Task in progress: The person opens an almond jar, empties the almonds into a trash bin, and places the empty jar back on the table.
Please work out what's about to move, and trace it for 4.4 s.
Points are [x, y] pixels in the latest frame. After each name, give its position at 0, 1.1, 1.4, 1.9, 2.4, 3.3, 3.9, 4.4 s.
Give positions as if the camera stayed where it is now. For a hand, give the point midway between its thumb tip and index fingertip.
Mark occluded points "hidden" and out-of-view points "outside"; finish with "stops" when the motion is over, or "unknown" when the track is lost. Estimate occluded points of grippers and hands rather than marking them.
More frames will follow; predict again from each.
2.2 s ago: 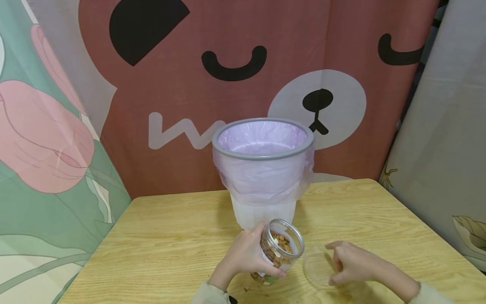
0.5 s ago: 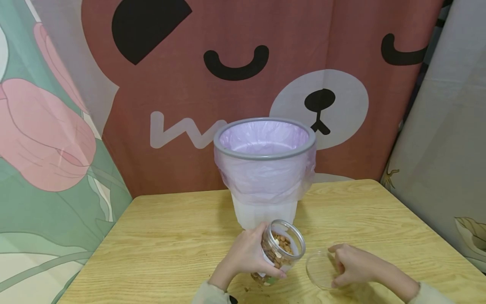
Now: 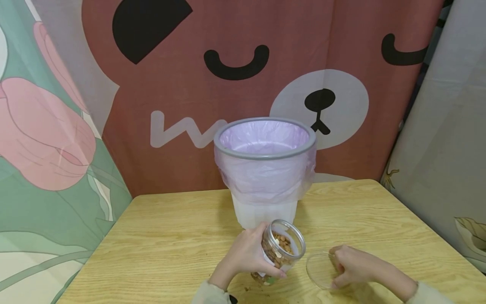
right hand: [342, 286] [339, 287] [334, 277] [332, 268] [331, 257] [327, 235] [326, 207] [325, 186]

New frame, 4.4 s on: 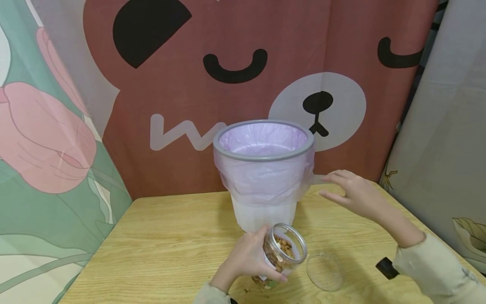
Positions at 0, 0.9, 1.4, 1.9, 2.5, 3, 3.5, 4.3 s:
clear plastic almond jar: [279, 255] [281, 256] [282, 257] [282, 257] [283, 257] [283, 259] [281, 255] [280, 245]
left hand: [284, 257] [286, 257] [286, 258] [286, 257] [287, 258] [288, 258] [287, 256] [283, 243]
right hand: [323, 187] [319, 162] [313, 154] [309, 150] [305, 150] stops

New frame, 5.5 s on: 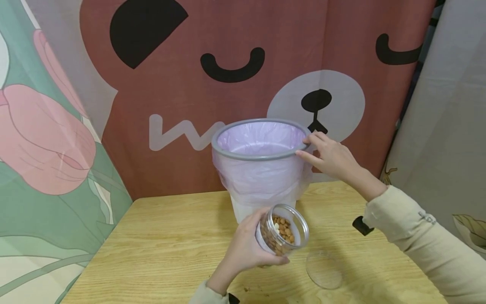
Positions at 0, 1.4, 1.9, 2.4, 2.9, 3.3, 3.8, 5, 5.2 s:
clear plastic almond jar: [279, 233] [270, 219] [270, 212] [268, 206] [268, 202] [269, 199] [269, 199] [263, 187] [261, 181]
left hand: [285, 234] [273, 221] [271, 214] [270, 209] [269, 205] [269, 203] [270, 203] [265, 191] [263, 186]

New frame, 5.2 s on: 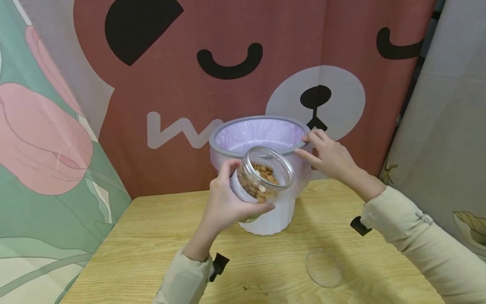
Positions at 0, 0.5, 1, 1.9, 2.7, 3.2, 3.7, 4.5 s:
clear plastic almond jar: [259, 180] [253, 171] [250, 171] [244, 163] [234, 147] [229, 140] [229, 131] [224, 121]
left hand: [261, 185] [254, 177] [251, 176] [246, 168] [237, 152] [232, 144] [232, 135] [226, 124]

